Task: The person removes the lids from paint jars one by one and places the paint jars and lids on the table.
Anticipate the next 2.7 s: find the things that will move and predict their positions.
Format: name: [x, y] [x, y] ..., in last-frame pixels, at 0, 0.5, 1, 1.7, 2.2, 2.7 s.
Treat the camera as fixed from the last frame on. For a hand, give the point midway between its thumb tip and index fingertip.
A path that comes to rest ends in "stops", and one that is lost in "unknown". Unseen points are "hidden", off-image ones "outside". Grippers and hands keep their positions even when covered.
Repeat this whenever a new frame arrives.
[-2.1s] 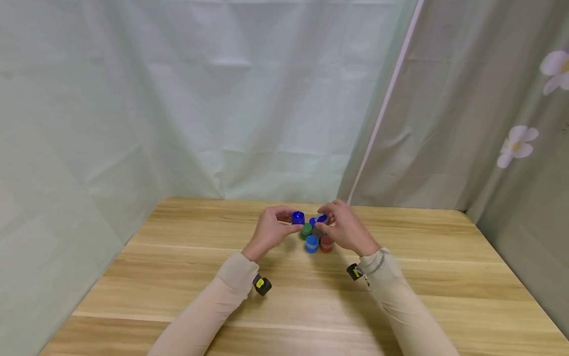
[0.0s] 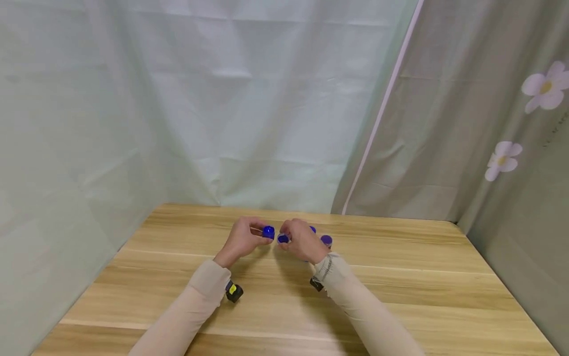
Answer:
dark blue jar lid: [283, 238] [281, 237] [277, 238] [273, 239] stops
left hand: [261, 235] [257, 234] [255, 236] [252, 237] [251, 238] [250, 241]
right hand: [269, 240] [268, 239] [265, 240] [261, 242] stops

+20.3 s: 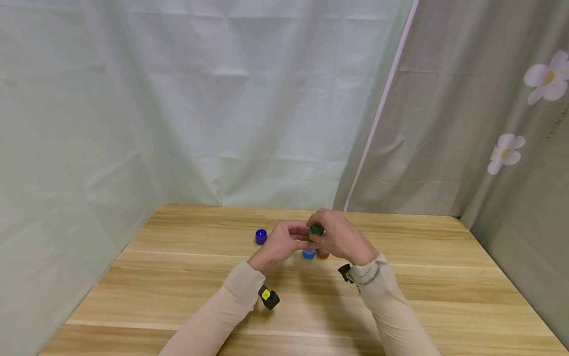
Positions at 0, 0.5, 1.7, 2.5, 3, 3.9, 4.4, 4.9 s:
green paint jar: [314, 236] [314, 236] [310, 234] [309, 231] [303, 229] [286, 231] [277, 232] [269, 236]
green jar lid: [317, 229] [316, 229] [315, 224] [316, 221] [311, 218] [302, 227] [291, 232] [285, 231]
left hand: [308, 239] [308, 240] [305, 236] [302, 235] [297, 233] [280, 236] [271, 237] [262, 240]
right hand: [299, 235] [299, 235] [296, 227] [300, 224] [295, 221] [288, 230] [279, 235] [271, 232]

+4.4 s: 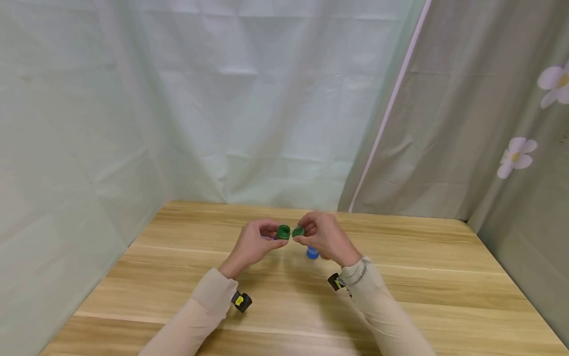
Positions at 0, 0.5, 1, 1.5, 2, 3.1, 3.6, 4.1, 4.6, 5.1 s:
green paint jar: [283, 232] [275, 236] [267, 239] [262, 244] [262, 245] [262, 244] [262, 244] [261, 245] [261, 245] hidden
green jar lid: [298, 232] [291, 232] [285, 239] [280, 245] [277, 250] stops
left hand: [277, 237] [268, 240] [257, 243] [254, 248] [252, 251] [252, 248] [252, 247] [248, 248] [244, 232] [269, 227]
right hand: [286, 235] [277, 232] [272, 240] [268, 248] [267, 252] [269, 250] [269, 250] [269, 250] [277, 244] [297, 243]

